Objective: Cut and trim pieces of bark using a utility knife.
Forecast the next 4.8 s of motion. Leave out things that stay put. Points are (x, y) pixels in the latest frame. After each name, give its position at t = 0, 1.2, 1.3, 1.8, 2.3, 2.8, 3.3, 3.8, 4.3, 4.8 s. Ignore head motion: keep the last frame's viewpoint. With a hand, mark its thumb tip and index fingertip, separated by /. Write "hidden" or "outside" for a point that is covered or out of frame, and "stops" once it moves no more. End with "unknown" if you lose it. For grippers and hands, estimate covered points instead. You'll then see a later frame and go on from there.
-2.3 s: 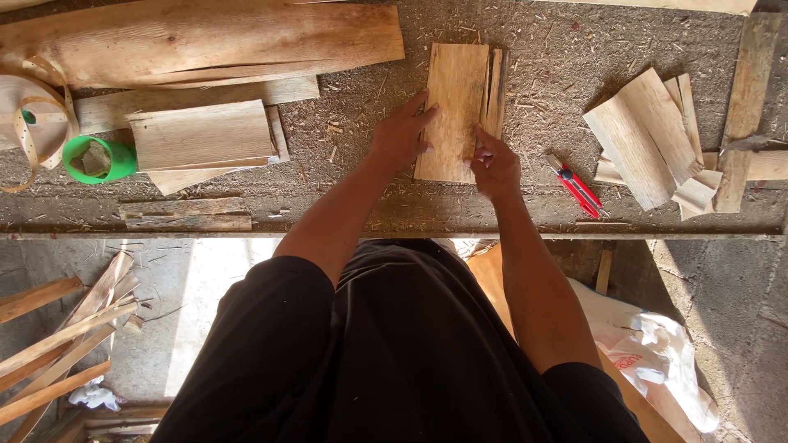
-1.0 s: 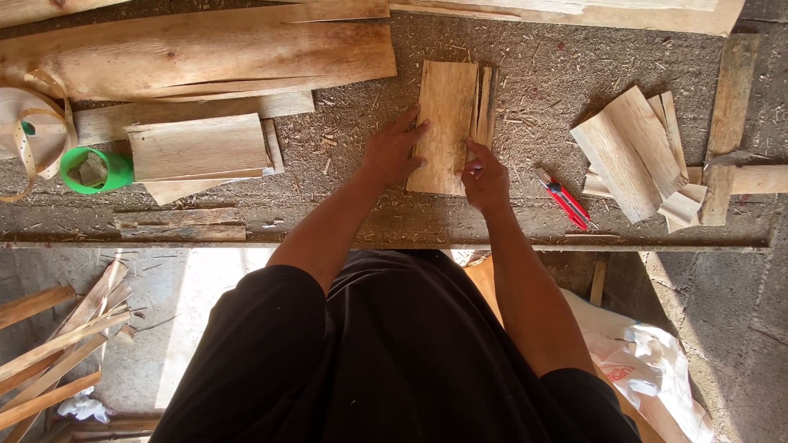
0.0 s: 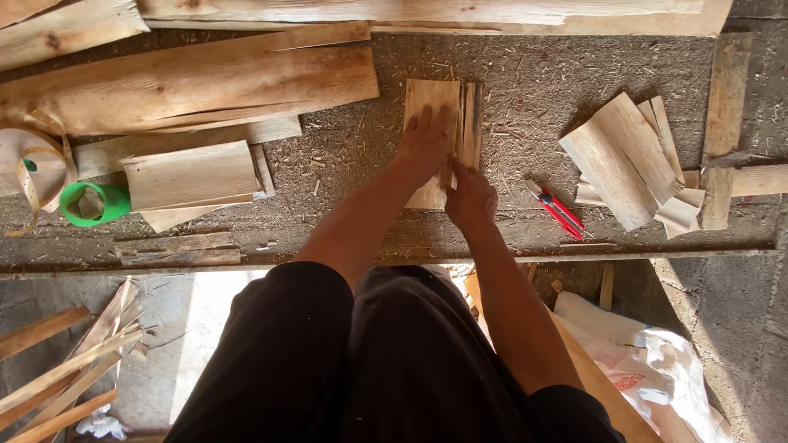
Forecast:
red utility knife: (555, 209) (541, 200) (543, 196) (536, 198) (470, 128) (462, 112) (460, 113) (458, 125) (457, 145) (455, 166)
left hand: (425, 156)/(431, 140) (439, 180)/(439, 125) (439, 180)/(439, 124) (443, 176)/(447, 122) stops
right hand: (446, 190)/(454, 158) (524, 190)/(563, 182) (536, 193)/(547, 185) (545, 201)/(556, 205) (469, 148)/(479, 111) (462, 141)/(469, 101) (464, 135)/(469, 107) (462, 145)/(464, 118) (457, 164)/(463, 135) (455, 190)/(461, 158)

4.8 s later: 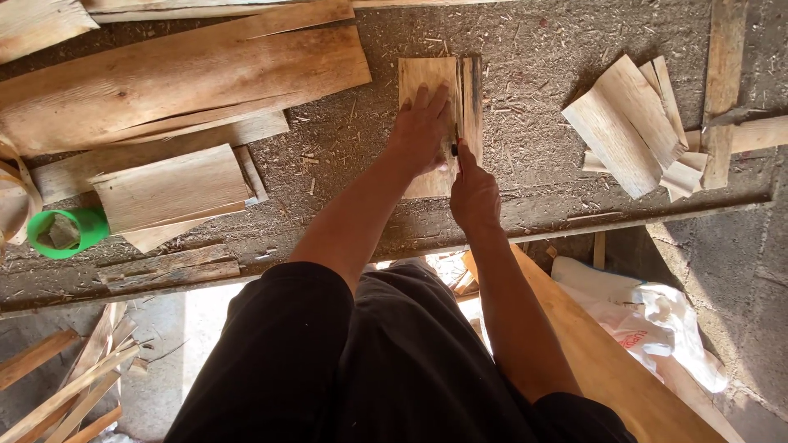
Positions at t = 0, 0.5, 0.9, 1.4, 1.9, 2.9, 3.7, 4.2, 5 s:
red utility knife: (458, 150) (457, 170) (456, 190) (458, 226) (470, 116) (456, 135) (466, 132) (456, 99) (454, 114)
right hand: (460, 175)/(463, 141) (459, 194)/(463, 160) (461, 214)/(463, 182) (461, 248)/(465, 213) (468, 134)/(476, 97) (463, 157)/(461, 128) (466, 155)/(474, 121) (463, 124)/(467, 86) (460, 134)/(461, 105)

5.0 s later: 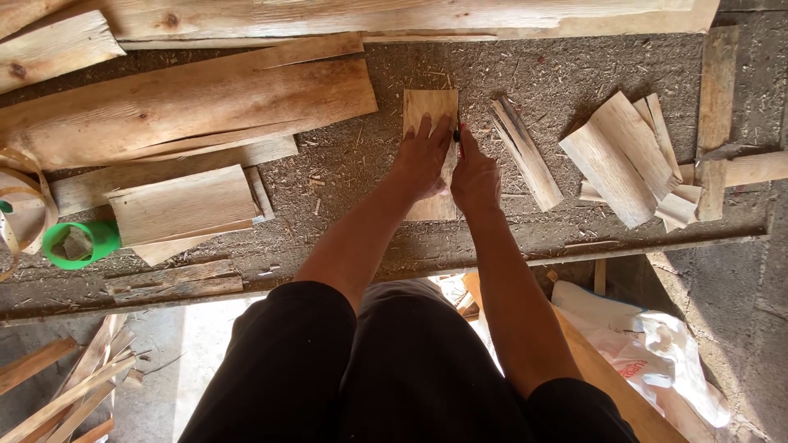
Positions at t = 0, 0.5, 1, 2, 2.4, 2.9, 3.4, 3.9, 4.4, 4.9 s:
red utility knife: (459, 137) (459, 166) (493, 187) (493, 183) (495, 184) (549, 177) (473, 171) (476, 170) (549, 176) (544, 175)
mottled tan bark rectangle: (431, 155) (431, 152) (432, 154) (430, 155) (426, 158) (437, 156) (436, 158) (436, 154) (535, 143) (503, 153)
pale bark rectangle: hidden hidden hidden hidden hidden hidden hidden (413, 111) (438, 148) (442, 149)
left hand: (441, 188)/(449, 125) (440, 183)/(452, 125) (434, 168)/(447, 124) (452, 158)/(450, 149) (459, 161)/(455, 161) (427, 146)/(428, 145) (415, 153)/(408, 152) (413, 152)/(411, 152) (413, 162)/(410, 148) (426, 185)/(430, 155)
right hand: (464, 156)/(466, 129) (469, 191)/(464, 160) (462, 209)/(464, 200) (444, 208)/(468, 201) (447, 211)/(465, 211) (500, 196)/(516, 184) (436, 204)/(460, 173) (445, 192)/(460, 174) (523, 188)/(525, 182) (517, 190)/(521, 176)

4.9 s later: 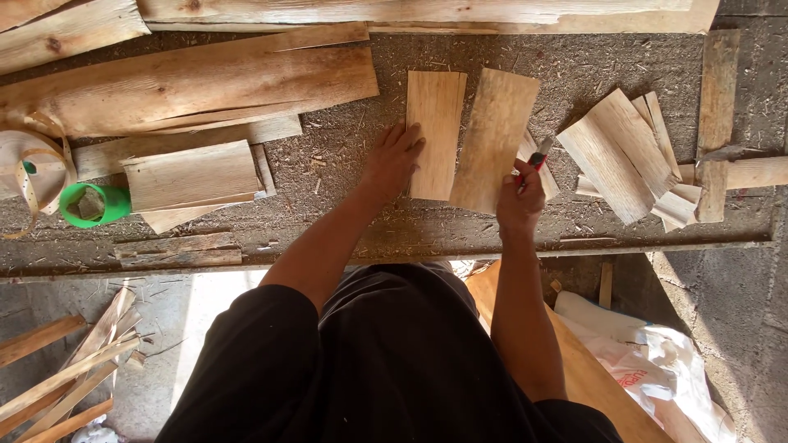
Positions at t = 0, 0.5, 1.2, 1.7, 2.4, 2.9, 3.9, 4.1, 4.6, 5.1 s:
red utility knife: (534, 162) (484, 147) (543, 145) (566, 159) (554, 156) (523, 160) (441, 170) (420, 172) (407, 193) (412, 197)
mottled tan bark rectangle: (495, 140) (444, 134) (499, 122) (525, 133) (508, 132) (482, 146) (409, 160) (394, 154) (384, 171) (385, 176)
pale bark rectangle: (435, 134) (411, 128) (430, 138) (432, 138) (433, 143) (429, 147) (107, 235) (113, 220) stops
long knotted bark sheet: (187, 86) (187, 86) (187, 86) (187, 86) (187, 86) (187, 86) (187, 86) (187, 86) (187, 86) (95, 110)
left hand: (418, 168)/(423, 140) (407, 169)/(409, 155) (405, 179)/(415, 135) (406, 178)/(420, 131) (423, 158)/(408, 139) (426, 168)/(412, 160) (196, 209)/(206, 213) (211, 218)/(225, 230) (247, 147)/(259, 149) (244, 106)/(260, 110)
right hand: (507, 177)/(511, 164) (460, 165)/(464, 147) (510, 160)/(518, 144) (535, 170)/(544, 154) (522, 167)/(533, 151) (493, 178)/(503, 160) (421, 189)/(426, 172) (398, 188)/(402, 172) (392, 209)/(394, 187) (394, 213)/(396, 197)

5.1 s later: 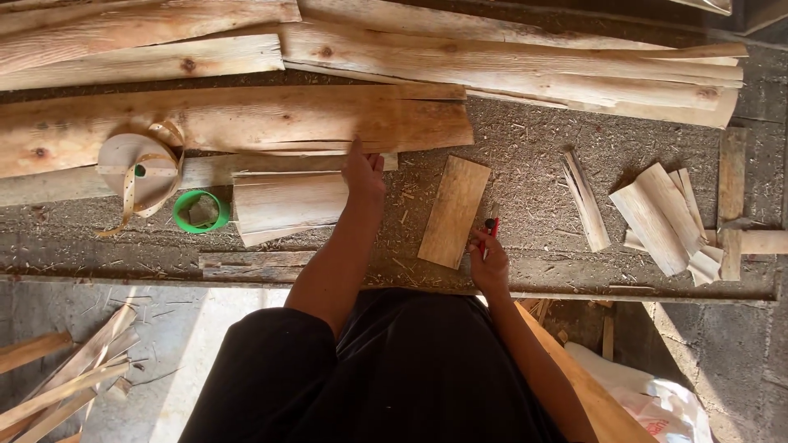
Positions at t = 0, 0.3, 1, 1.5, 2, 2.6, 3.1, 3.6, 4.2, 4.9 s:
red utility knife: (490, 233) (492, 230) (484, 227) (487, 231) (493, 224) (561, 197) (533, 140) (596, 169) (749, 268) (768, 253)
long knotted bark sheet: (209, 119) (201, 119) (180, 106) (180, 110) (185, 121) (262, 70) (419, 37) (457, 32) (408, 100) (424, 142)
left hand: (357, 135)/(360, 142) (346, 132)/(354, 138) (336, 84)/(338, 109) (319, 95)/(298, 108) (279, 125)/(259, 127) (332, 113)/(330, 109) (498, 156)/(502, 144) (587, 225)/(568, 174) (267, 221)/(172, 169) (302, 126)/(316, 122)
right hand: (472, 245)/(474, 231) (472, 243)/(473, 231) (468, 244)/(468, 232) (469, 246)/(469, 236) (475, 245)/(474, 233) (519, 208)/(531, 192) (474, 172)/(512, 133) (560, 181)/(575, 157) (722, 278)/(740, 243) unknown

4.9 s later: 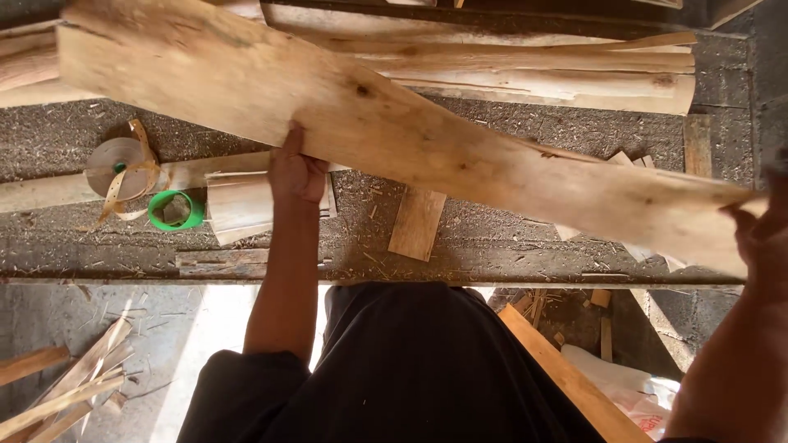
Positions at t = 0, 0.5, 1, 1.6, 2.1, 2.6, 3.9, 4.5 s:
red utility knife: (741, 225) (753, 211) (565, 191) (548, 193) (523, 185) (529, 180) (548, 205) (523, 204)
mottled tan bark rectangle: (419, 218) (419, 218) (419, 218) (419, 218) (419, 218) (419, 198) (338, 195) (445, 161)
long knotted bark sheet: (412, 138) (483, 123) (516, 124) (554, 146) (560, 151) stops
left hand: (292, 121)/(306, 118) (330, 128)/(342, 129) (381, 143)/(392, 145) (443, 155)/(446, 153) (439, 195)/(439, 192) (418, 223)/(394, 196) (348, 219)/(337, 207) (373, 196)/(359, 184)

